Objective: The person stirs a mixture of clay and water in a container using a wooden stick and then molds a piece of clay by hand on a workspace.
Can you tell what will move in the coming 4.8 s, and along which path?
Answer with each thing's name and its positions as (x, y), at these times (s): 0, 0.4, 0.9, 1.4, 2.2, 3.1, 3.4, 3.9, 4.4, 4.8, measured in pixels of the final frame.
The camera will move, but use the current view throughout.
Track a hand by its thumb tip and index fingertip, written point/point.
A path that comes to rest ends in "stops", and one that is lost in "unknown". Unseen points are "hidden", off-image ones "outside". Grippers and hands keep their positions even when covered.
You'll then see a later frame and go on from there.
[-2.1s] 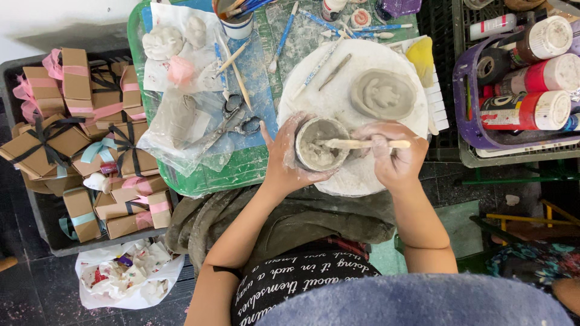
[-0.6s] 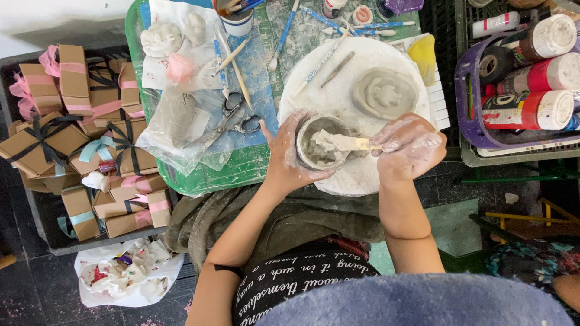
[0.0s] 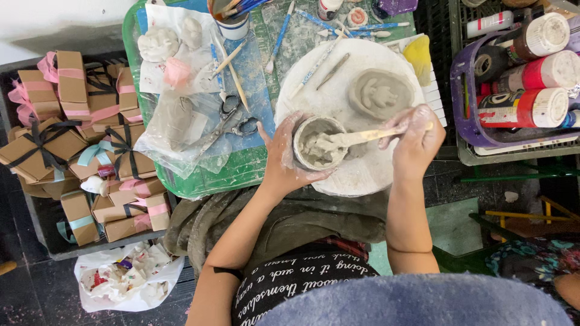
wooden stirring stick: (379, 134) (391, 134) (402, 128) (374, 155) (387, 136) (374, 141) (367, 160) (370, 153) (390, 156) (367, 167)
small round container of clay mixture: (319, 143) (319, 144) (317, 142) (314, 135) (314, 139) (312, 134) (315, 137) (328, 148) stops
left hand: (332, 171)/(298, 115) (332, 171)/(300, 116) (324, 171)/(290, 108) (321, 166)/(287, 110) (332, 165)/(295, 113) (327, 161)/(285, 107) (331, 162)/(292, 112) (336, 172)/(306, 127) (338, 175)/(307, 127) (336, 179)/(310, 130)
right hand: (424, 104)/(404, 124) (451, 112)/(422, 127) (432, 129)/(428, 128) (418, 160)/(405, 155) (426, 141)/(414, 140) (395, 151)/(389, 144) (398, 169)/(387, 162) (388, 134)/(373, 146) (412, 156)/(410, 151) (373, 172)/(373, 166)

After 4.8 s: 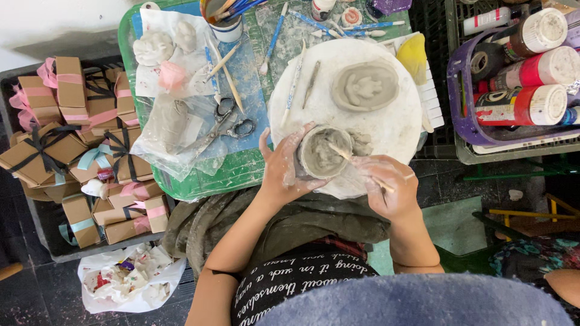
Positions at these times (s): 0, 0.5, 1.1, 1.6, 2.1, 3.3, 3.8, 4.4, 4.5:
wooden stirring stick: (361, 167) (354, 167) (371, 166) (383, 151) (375, 151) (369, 150) (371, 164) (385, 154) (392, 157)
left hand: (331, 179)/(303, 130) (331, 180)/(307, 127) (333, 180)/(312, 124) (335, 180)/(310, 126) (336, 180)/(312, 125) (333, 182)/(310, 124) (337, 185)/(315, 128) stops
right hand: (367, 171)/(367, 166) (373, 176)/(370, 176) (382, 155)/(378, 149) (417, 149)/(394, 157) (404, 148)/(399, 145) (371, 155)/(374, 147) (399, 147)/(379, 155) (421, 145)/(415, 142) (434, 151)/(426, 145)

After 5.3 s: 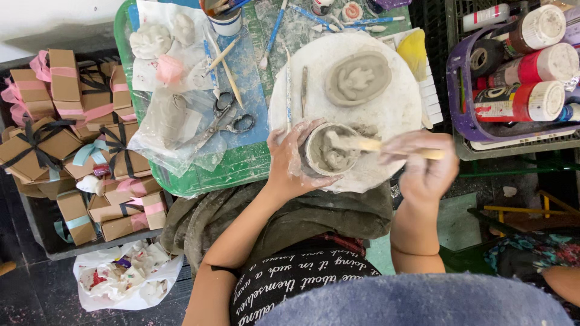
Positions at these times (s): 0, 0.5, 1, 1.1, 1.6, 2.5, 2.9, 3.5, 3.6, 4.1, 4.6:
wooden stirring stick: (388, 148) (379, 147) (376, 148) (386, 146) (381, 173) (378, 153) (355, 159) (361, 158) (365, 151) (387, 148) (382, 162)
small round container of clay mixture: (331, 149) (332, 151) (327, 147) (327, 149) (324, 148) (319, 144) (319, 144) (324, 146) (323, 146) stops
left hand: (340, 179)/(306, 125) (341, 179)/(314, 127) (335, 175)/(307, 126) (335, 174)/(307, 127) (333, 176)/(300, 124) (327, 176)/(300, 120) (326, 174)/(294, 119) (332, 175)/(308, 121) (333, 175)/(308, 121) (329, 177)/(301, 121) (326, 178)/(295, 121)
right hand: (411, 151)/(407, 145) (401, 128)/(387, 140) (407, 144)/(377, 149) (410, 143)/(384, 147) (406, 187)/(383, 173) (384, 156)/(377, 151) (358, 153)/(355, 160) (372, 144)/(357, 157) (377, 137)/(360, 151) (414, 150)/(395, 150) (409, 190)/(392, 175)

